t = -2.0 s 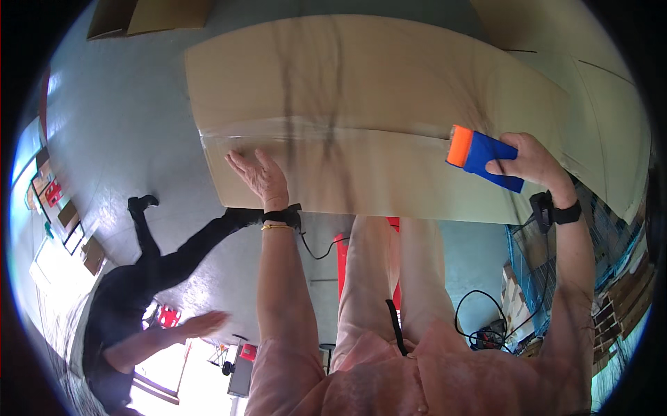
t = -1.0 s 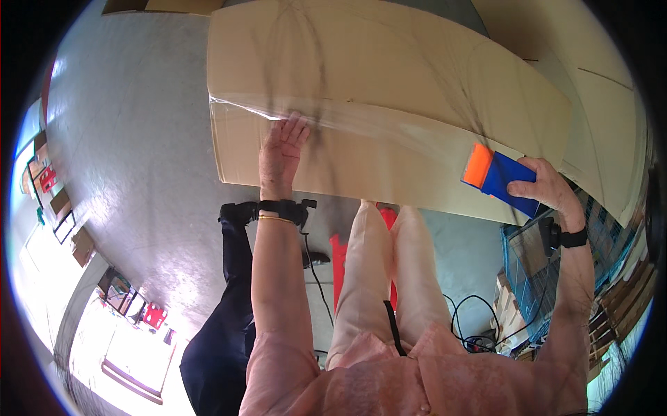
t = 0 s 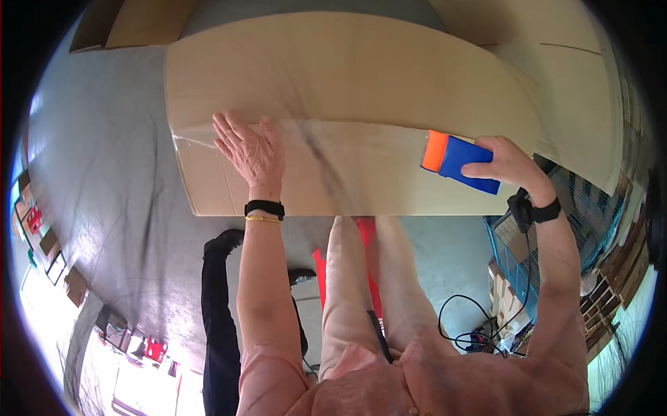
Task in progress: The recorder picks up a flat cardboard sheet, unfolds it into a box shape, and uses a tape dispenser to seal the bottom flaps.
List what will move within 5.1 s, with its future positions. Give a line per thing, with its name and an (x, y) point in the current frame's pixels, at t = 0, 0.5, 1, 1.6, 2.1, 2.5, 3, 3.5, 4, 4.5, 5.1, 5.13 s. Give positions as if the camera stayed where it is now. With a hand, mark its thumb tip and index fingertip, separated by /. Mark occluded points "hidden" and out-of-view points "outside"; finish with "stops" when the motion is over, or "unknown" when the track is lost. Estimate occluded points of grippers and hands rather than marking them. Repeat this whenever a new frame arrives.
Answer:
blue and orange tape dispenser: (460, 161) (461, 158) (463, 155) (483, 156) (525, 176) (543, 178) (541, 180) (541, 181) (531, 172) (532, 196) (516, 163) (509, 156)
large brown cardboard box: (349, 121) (360, 126) (357, 130) (354, 134) (362, 136) (370, 135) (370, 136) (371, 137) (371, 136) (369, 138) (356, 83) (356, 83)
right hand: (468, 172)/(469, 157) (469, 168)/(470, 151) (471, 166)/(475, 151) (490, 167)/(494, 154) (530, 185)/(533, 176) (546, 185)/(550, 178) (546, 189)/(547, 182) (545, 189)/(547, 181) (533, 180)/(534, 168) (536, 197)/(536, 197) (539, 175)/(519, 160) (535, 167)/(515, 154)

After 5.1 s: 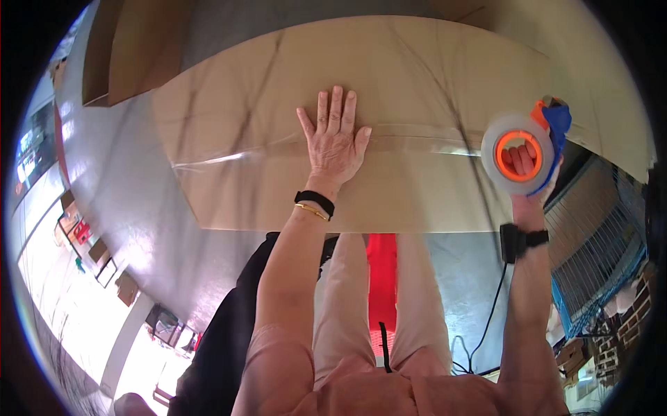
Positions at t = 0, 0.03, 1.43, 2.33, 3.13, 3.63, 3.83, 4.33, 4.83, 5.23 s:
blue and orange tape dispenser: (525, 149) (516, 142) (524, 130) (514, 156) (486, 222) (475, 226) (471, 216) (476, 177) (472, 200) (458, 219)
large brown cardboard box: (360, 133) (360, 133) (360, 133) (360, 133) (360, 133) (360, 133) (360, 133) (360, 133) (360, 133) (318, 99)
left hand: (359, 129)/(339, 94) (357, 127)/(336, 93) (293, 184)/(274, 151) (393, 118)/(390, 80) (457, 102)/(449, 82) (411, 25)/(412, 13) (296, 55)/(293, 39) (300, 122)/(294, 95) (440, 103)/(455, 80) (431, 100)/(450, 80)
right hand: (558, 162)/(530, 145) (552, 152)/(523, 137) (537, 108)/(513, 98) (534, 133)/(509, 120) (523, 223)/(505, 199) (510, 224)/(492, 198) (506, 205)/(484, 182) (496, 175)/(469, 158) (496, 202)/(471, 181) (487, 223)/(464, 200)

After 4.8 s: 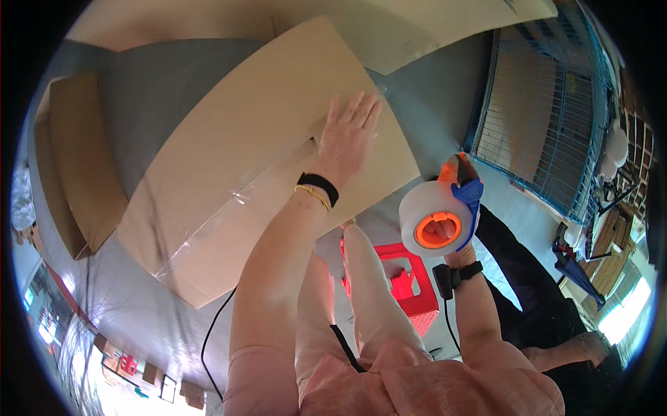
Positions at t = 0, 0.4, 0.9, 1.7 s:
blue and orange tape dispenser: (442, 212) (437, 229) (439, 232) (435, 220)
left hand: (373, 134)/(375, 103) (361, 129)/(369, 97) (345, 118)/(356, 68) (234, 216)/(213, 201)
right hand: (464, 207)/(434, 192) (464, 220)/(436, 205) (472, 231)/(440, 218) (468, 214)/(444, 205)

